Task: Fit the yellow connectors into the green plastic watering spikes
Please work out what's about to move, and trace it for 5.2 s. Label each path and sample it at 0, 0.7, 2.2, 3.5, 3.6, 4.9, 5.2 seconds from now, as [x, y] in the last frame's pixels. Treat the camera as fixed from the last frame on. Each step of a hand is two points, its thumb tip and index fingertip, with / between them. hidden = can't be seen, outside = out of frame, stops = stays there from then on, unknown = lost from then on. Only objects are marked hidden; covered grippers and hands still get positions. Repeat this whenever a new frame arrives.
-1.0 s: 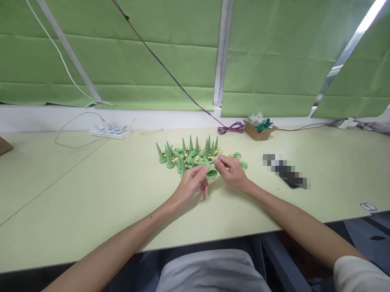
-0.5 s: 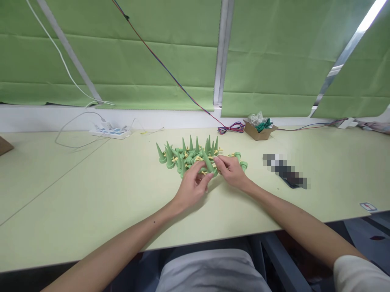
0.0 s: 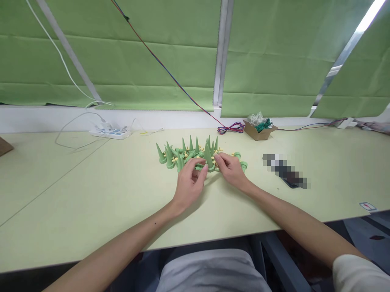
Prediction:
green plastic watering spike: [208, 159] [206, 164] [206, 167] [211, 172] [209, 168] [214, 172] [214, 175]
left hand: [208, 167]/[207, 164] [203, 159]/[212, 179] [214, 173]/[206, 172] [210, 166]/[209, 178] [213, 168]/[209, 177] [210, 164]/[210, 182] [213, 168]/[210, 182]

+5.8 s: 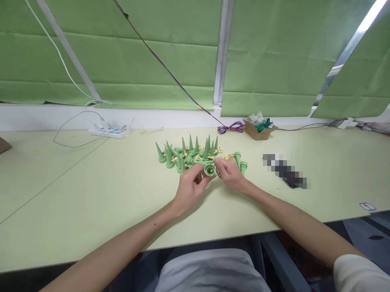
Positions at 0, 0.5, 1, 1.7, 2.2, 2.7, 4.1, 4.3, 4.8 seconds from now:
green plastic watering spike: [210, 170] [213, 163] [210, 170] [211, 170] [209, 168] [208, 168] [215, 174] [213, 172] [210, 169]
left hand: [214, 174]/[209, 178] [209, 166]/[209, 176] [208, 163]/[211, 179] [213, 170]/[208, 179] [213, 176]/[204, 182] [209, 172]/[209, 169] [214, 172]/[206, 177] [214, 174]/[205, 177] [214, 170]/[204, 175]

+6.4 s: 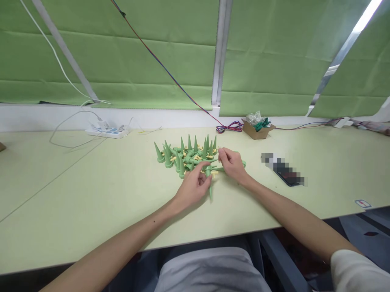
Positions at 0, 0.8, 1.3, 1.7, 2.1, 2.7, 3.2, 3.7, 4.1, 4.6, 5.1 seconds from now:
green plastic watering spike: [209, 180] [208, 189] stops
small yellow connector: hidden [224, 157] [224, 157] [224, 157] [224, 157] [224, 156] [218, 151] [208, 165] [207, 167] [205, 165] [204, 164]
left hand: [213, 176]/[213, 167] [210, 181]/[213, 173] [217, 186]/[219, 187] [217, 188]/[219, 193] [217, 188]/[218, 195] [216, 188]/[217, 193] [211, 178]/[214, 181] [208, 174]/[210, 176] [207, 171]/[206, 178] [204, 167]/[206, 172] [202, 165]/[204, 171]
right hand: [220, 148]/[222, 162] [228, 147]/[226, 148] [227, 155]/[224, 154] [228, 156]/[224, 157] [228, 158]/[223, 158] [228, 157]/[224, 156] [220, 151]/[216, 152] [208, 162]/[207, 164] [207, 163]/[209, 167] stops

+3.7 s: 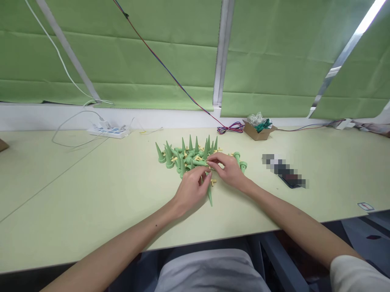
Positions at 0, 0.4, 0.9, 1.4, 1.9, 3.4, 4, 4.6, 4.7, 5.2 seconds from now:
green plastic watering spike: [209, 191] [209, 191] [209, 191] [209, 191] [209, 191] [209, 189] [211, 182] stops
small yellow connector: [209, 165] [208, 168] [207, 166] [206, 165] [210, 159] stops
left hand: [209, 174]/[211, 177] [209, 172]/[207, 179] [206, 168]/[208, 172] [203, 166]/[205, 172] [208, 171]/[208, 175] [210, 175]/[212, 173] [217, 183]/[216, 169] [218, 183]/[217, 169] stops

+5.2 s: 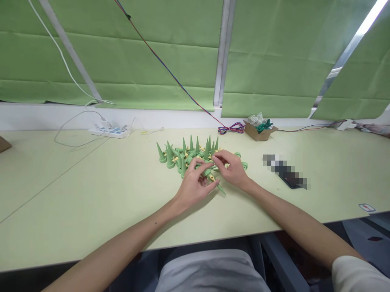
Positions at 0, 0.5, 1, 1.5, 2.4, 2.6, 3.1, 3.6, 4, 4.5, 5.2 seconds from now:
green plastic watering spike: [213, 180] [207, 172] [201, 168] stops
left hand: [218, 180]/[217, 167] [215, 175]/[209, 162] [209, 171]/[204, 161] [206, 169]/[204, 159] [208, 170]/[205, 156] stops
right hand: [214, 158]/[213, 162] [215, 156]/[213, 159] [219, 156]/[218, 162] [217, 161]/[216, 166] [210, 166]/[209, 166] [211, 166]/[208, 165] [211, 165]/[208, 163] stops

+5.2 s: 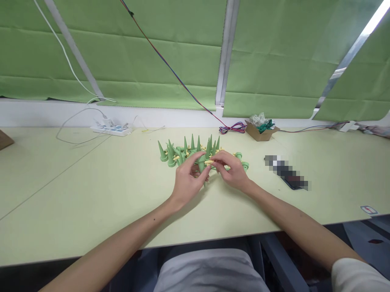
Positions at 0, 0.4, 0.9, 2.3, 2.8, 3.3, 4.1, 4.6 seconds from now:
right hand: [214, 162]/[210, 164] [214, 161]/[210, 162] [214, 162]/[211, 163] [214, 162]/[211, 163] [214, 162]/[210, 162] [215, 161]/[219, 171] [213, 163]/[212, 166] [214, 160]/[221, 172]

